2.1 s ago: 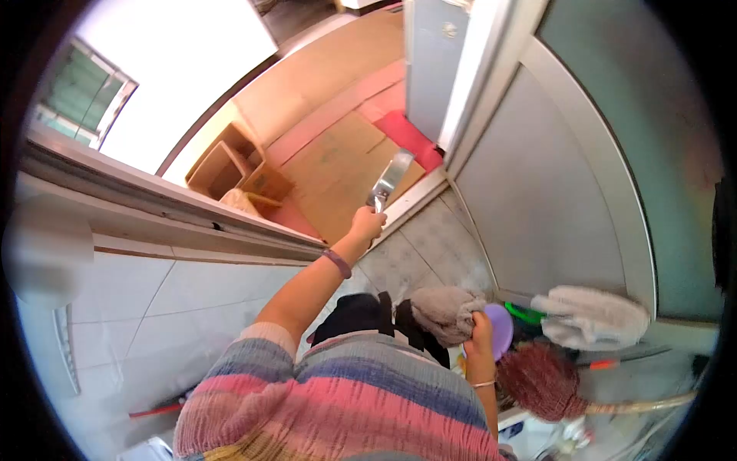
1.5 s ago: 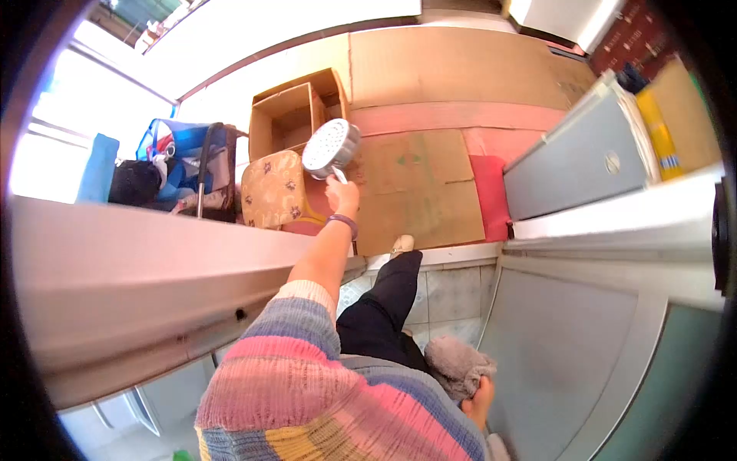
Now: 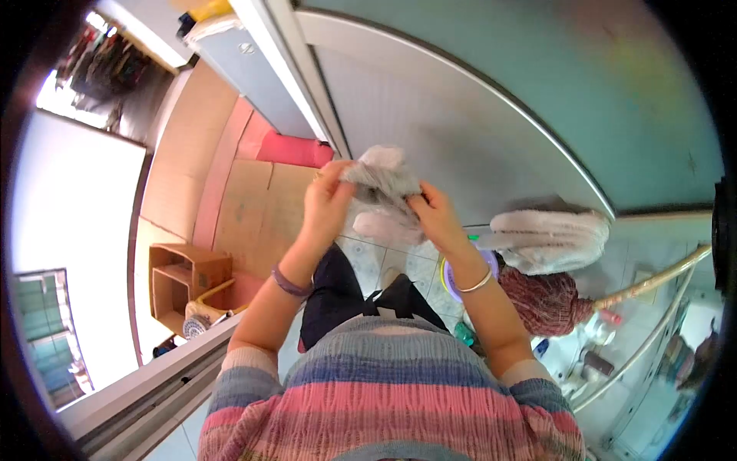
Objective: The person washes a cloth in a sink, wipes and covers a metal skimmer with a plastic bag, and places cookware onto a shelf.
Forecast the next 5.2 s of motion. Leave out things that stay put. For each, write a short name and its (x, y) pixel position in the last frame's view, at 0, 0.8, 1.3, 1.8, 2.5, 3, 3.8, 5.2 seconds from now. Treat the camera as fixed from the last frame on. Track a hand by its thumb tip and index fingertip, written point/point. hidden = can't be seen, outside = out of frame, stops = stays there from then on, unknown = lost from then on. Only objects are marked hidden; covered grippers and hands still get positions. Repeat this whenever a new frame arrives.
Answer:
grey towel: (383, 194) (558, 249) (541, 236) stops
dark blue cloth: (540, 347) (540, 347) (540, 347) (551, 378) (561, 380) (567, 381) (554, 374) (561, 380)
left hand: (352, 185)/(354, 169) (582, 263)/(604, 261) (572, 362)/(582, 362) (554, 356)/(541, 345) (550, 356)/(547, 351) (566, 364)/(559, 372) (553, 349)/(539, 346) (562, 361)/(556, 365)
right hand: (405, 201)/(398, 189) (595, 309)/(611, 301) (530, 362)/(536, 366) (527, 373)/(534, 367) (537, 377)/(540, 375) (554, 375)/(561, 372) (536, 371)/(543, 367) (552, 376)/(564, 373)

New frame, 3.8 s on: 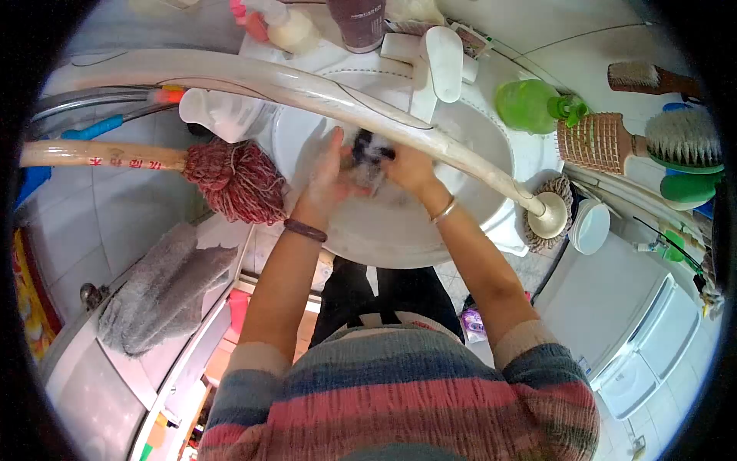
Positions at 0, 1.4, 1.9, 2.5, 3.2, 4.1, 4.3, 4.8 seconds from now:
dark blue cloth: (368, 158) (365, 167) (372, 155) (386, 165) (375, 154) (344, 144) (325, 135) (332, 148)
left hand: (337, 132)/(350, 139) (340, 139)/(365, 130) (356, 135)/(351, 130) (356, 157)/(353, 128) (353, 147)/(333, 126) (317, 126)/(327, 120) (293, 117)/(306, 108) (301, 131)/(317, 122)
right hand: (383, 165)/(384, 140) (349, 195)/(340, 169) (403, 143)/(401, 132) (452, 154)/(451, 145) (403, 166)/(401, 144) (410, 144)/(408, 132) (399, 170)/(398, 155) (445, 109)/(450, 72)

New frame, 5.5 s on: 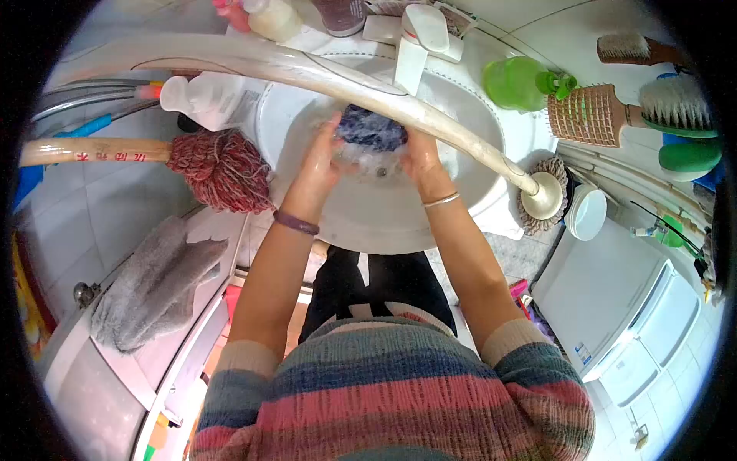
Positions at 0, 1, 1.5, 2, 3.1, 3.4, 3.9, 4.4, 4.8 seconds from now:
dark blue cloth: (371, 129) (354, 145) (356, 144) (364, 141) (351, 147) (332, 161) (344, 135) (326, 151) (356, 133)
left hand: (336, 113)/(344, 117) (332, 121)/(352, 121) (338, 129)/(354, 127) (333, 118)/(347, 127) (325, 108)/(349, 116) (324, 121)/(352, 121) (316, 111)/(319, 115) (319, 121)/(347, 116) (320, 108)/(333, 116)
right hand: (403, 111)/(397, 106) (357, 160)/(357, 144) (371, 125)/(375, 117) (367, 159)/(357, 145) (357, 169)/(351, 140) (324, 181)/(320, 158) (380, 137)/(379, 118) (319, 172)/(315, 155) (385, 115)/(391, 103)

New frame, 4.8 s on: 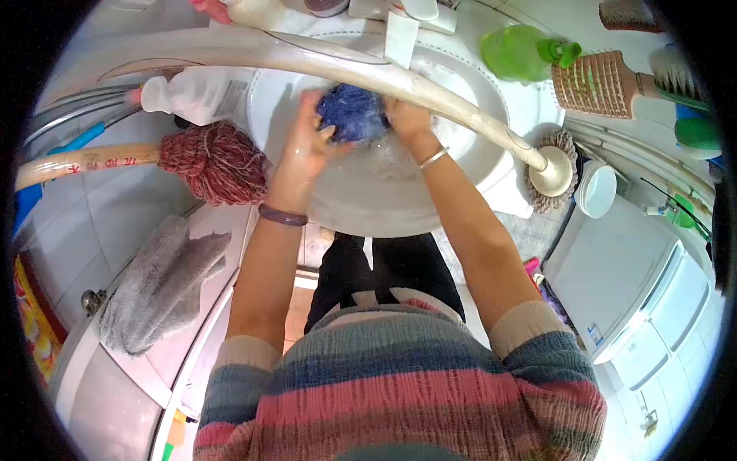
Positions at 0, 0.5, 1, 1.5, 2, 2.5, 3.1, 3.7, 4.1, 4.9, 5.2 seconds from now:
dark blue cloth: (351, 114) (327, 142) (355, 119) (344, 127) (362, 131) (353, 123) (357, 124) (330, 129) (344, 128) (373, 117) (385, 110)
left hand: (310, 91)/(325, 98) (317, 86)/(348, 87) (331, 97)/(344, 94) (314, 90)/(349, 97) (339, 105)/(356, 107) (317, 87)/(334, 102) (336, 100)/(349, 99) (316, 87)/(349, 89) (329, 103)/(342, 98) (346, 74)/(361, 78) (372, 69)/(375, 68)
right hand: (381, 93)/(386, 81) (338, 167)/(316, 141) (368, 86)/(373, 77) (338, 147)/(330, 116) (364, 97)/(371, 93) (363, 128)/(356, 106) (370, 96)/(372, 88) (337, 157)/(327, 131) (350, 103)/(353, 100) (393, 84)/(379, 79) (407, 74)/(395, 67)

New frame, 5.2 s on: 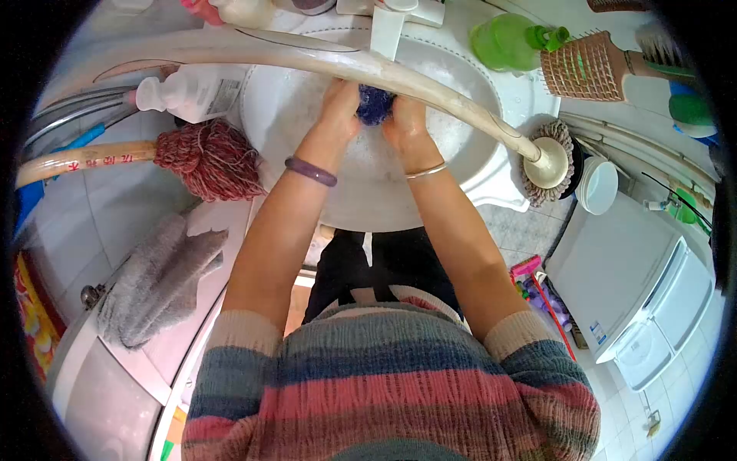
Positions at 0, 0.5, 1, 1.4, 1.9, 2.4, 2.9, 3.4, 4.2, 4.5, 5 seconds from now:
dark blue cloth: (374, 104) (372, 108) (431, 113) (364, 140) (351, 148) (368, 156) (365, 167) (358, 136) (277, 353) (305, 209) (353, 298)
left hand: (360, 63)/(364, 63) (363, 62)/(349, 51) (391, 61)/(398, 17) (335, 104)/(369, 107) (321, 110)/(335, 104) (383, 178)/(390, 178) (394, 226)/(394, 215) (377, 196)/(388, 183) (290, 365)/(307, 346) (352, 232)/(338, 207) (333, 308)/(415, 289)
right hand: (394, 67)/(383, 61) (398, 74)/(382, 72) (457, 96)/(446, 84) (349, 160)/(360, 116) (336, 140)/(348, 126) (356, 111)/(332, 109) (330, 176)/(326, 184) (333, 120)/(323, 130) (248, 360)/(197, 298) (267, 185)/(248, 176) (428, 231)/(186, 166)

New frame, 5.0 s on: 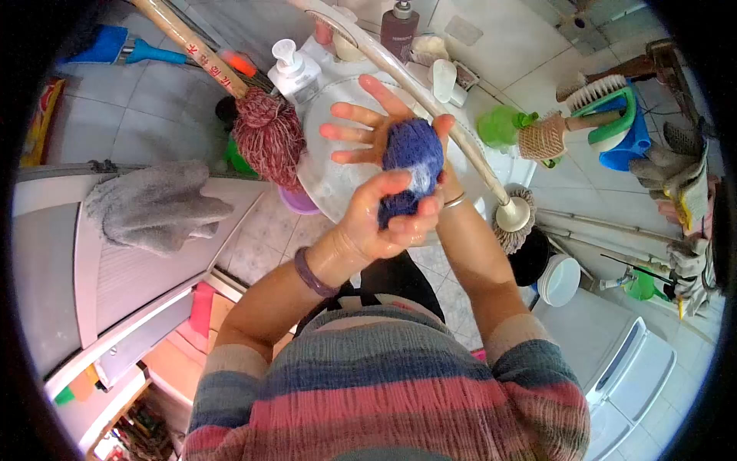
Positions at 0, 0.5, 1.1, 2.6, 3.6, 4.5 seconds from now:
dark blue cloth: (410, 168) (395, 163) (369, 152) (278, 186) (153, 375) (149, 412)
left hand: (399, 168)/(437, 186) (420, 174)/(411, 172) (381, 154)/(360, 140) (280, 216)/(259, 202) (160, 399)/(159, 397) (144, 418)/(143, 415)
right hand: (461, 119)/(364, 77) (362, 103)/(346, 118) (368, 110)/(358, 110) (301, 187)/(281, 148) (129, 344)/(132, 345) (141, 398)/(149, 401)

